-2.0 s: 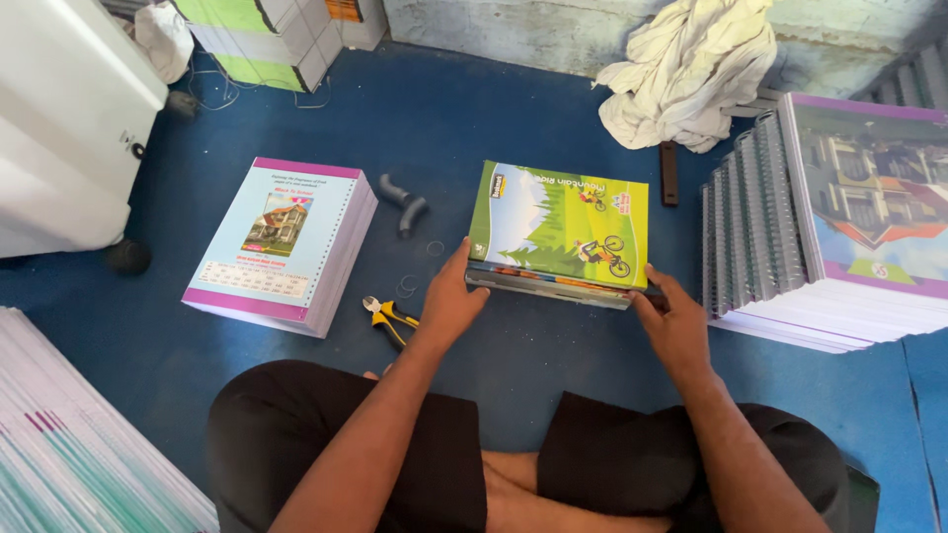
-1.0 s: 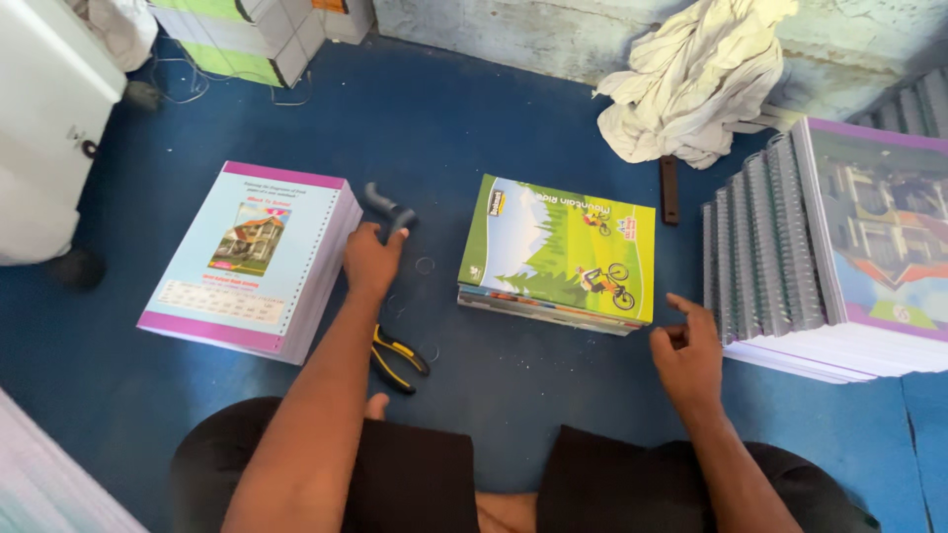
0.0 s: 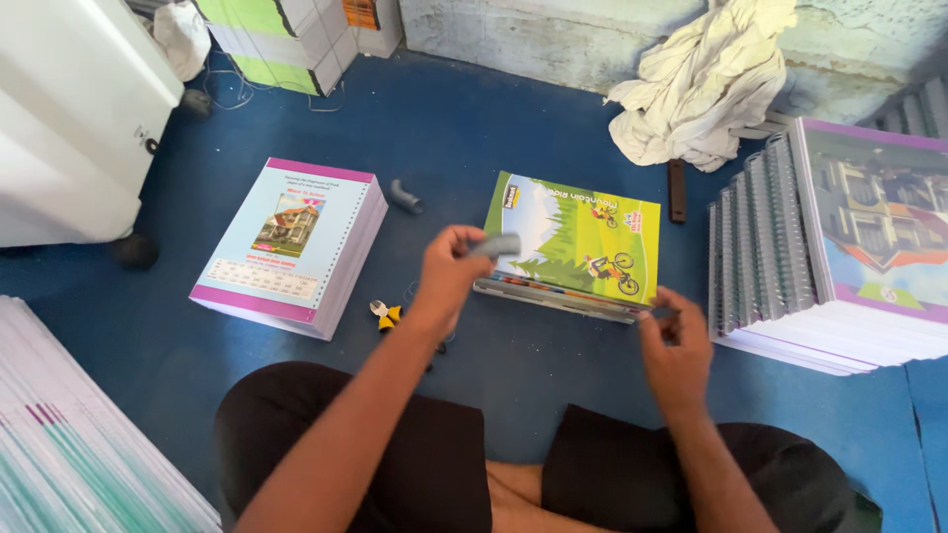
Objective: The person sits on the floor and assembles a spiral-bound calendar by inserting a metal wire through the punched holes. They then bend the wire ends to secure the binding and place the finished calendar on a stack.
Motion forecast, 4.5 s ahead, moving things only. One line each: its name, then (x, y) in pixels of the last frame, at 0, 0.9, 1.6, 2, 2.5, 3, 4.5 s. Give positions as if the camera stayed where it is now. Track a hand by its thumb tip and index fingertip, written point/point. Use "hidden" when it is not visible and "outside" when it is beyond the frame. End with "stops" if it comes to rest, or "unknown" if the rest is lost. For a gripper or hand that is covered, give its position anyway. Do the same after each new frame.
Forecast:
grey spiral binding coil: (493, 247) (554, 358) (572, 338) (577, 338) (576, 343) (563, 329) (515, 300)
left hand: (489, 266)/(483, 238) (563, 342)/(569, 339) (572, 351)/(565, 325) (559, 337)/(555, 329) (558, 343)/(556, 342) (523, 322)/(530, 317) (389, 263)/(399, 262)
right hand: (644, 316)/(659, 291) (579, 353)/(572, 344) (603, 341)/(591, 341) (637, 332)/(631, 341) (632, 328)/(627, 346) (666, 327)/(663, 340) (726, 329)/(722, 338)

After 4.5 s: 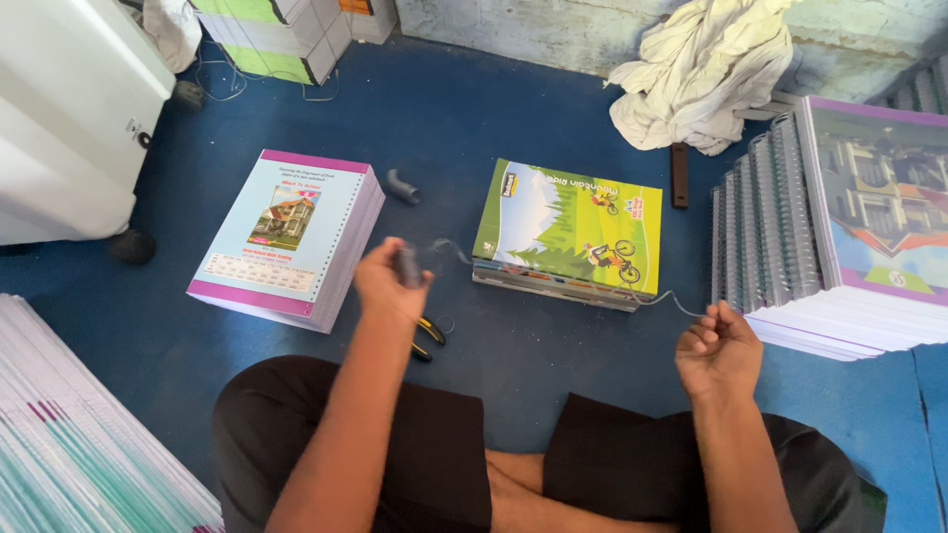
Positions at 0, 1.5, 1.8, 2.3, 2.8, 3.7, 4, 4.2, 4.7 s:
grey spiral binding coil: (511, 278) (575, 302) (576, 305) (588, 312) (590, 313) (535, 267) (526, 271) (529, 271) (580, 297)
left hand: (387, 245)/(397, 244) (575, 331)/(576, 313) (579, 335)/(580, 316) (582, 333)/(570, 293) (541, 317)/(542, 319) (372, 234)/(382, 237) (335, 240)/(346, 238) (345, 236)/(356, 236) (515, 276)/(523, 286)
right hand: (723, 305)/(719, 314) (594, 322)/(589, 310) (592, 326)/(589, 308) (624, 308)/(614, 308) (679, 294)/(666, 294) (716, 302)/(710, 301) (728, 304)/(727, 307) (731, 304)/(729, 306) (671, 301)/(661, 304)

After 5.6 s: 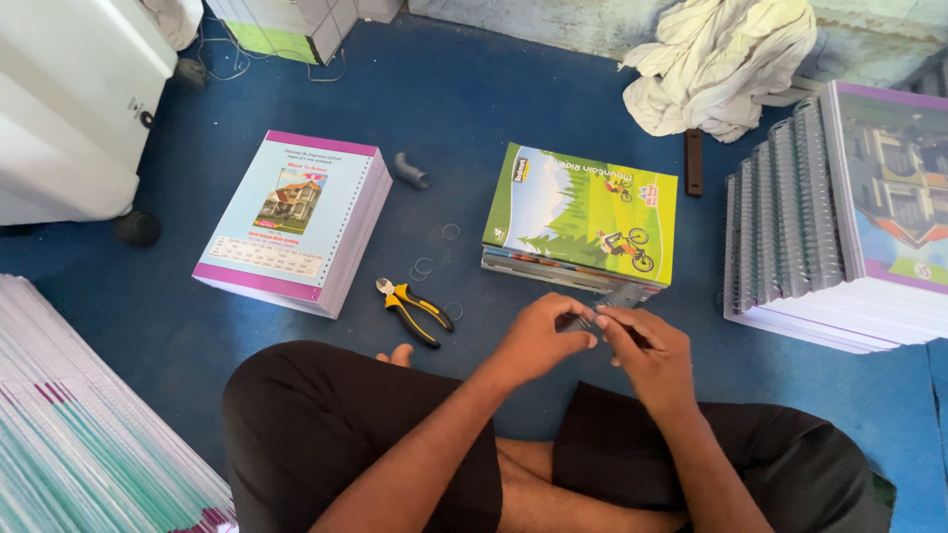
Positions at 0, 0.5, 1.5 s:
left hand: (593, 341)/(590, 318) (600, 342)/(580, 306) (529, 308)/(538, 313)
right hand: (604, 325)/(602, 309) (614, 320)/(611, 318) (718, 301)/(712, 301)

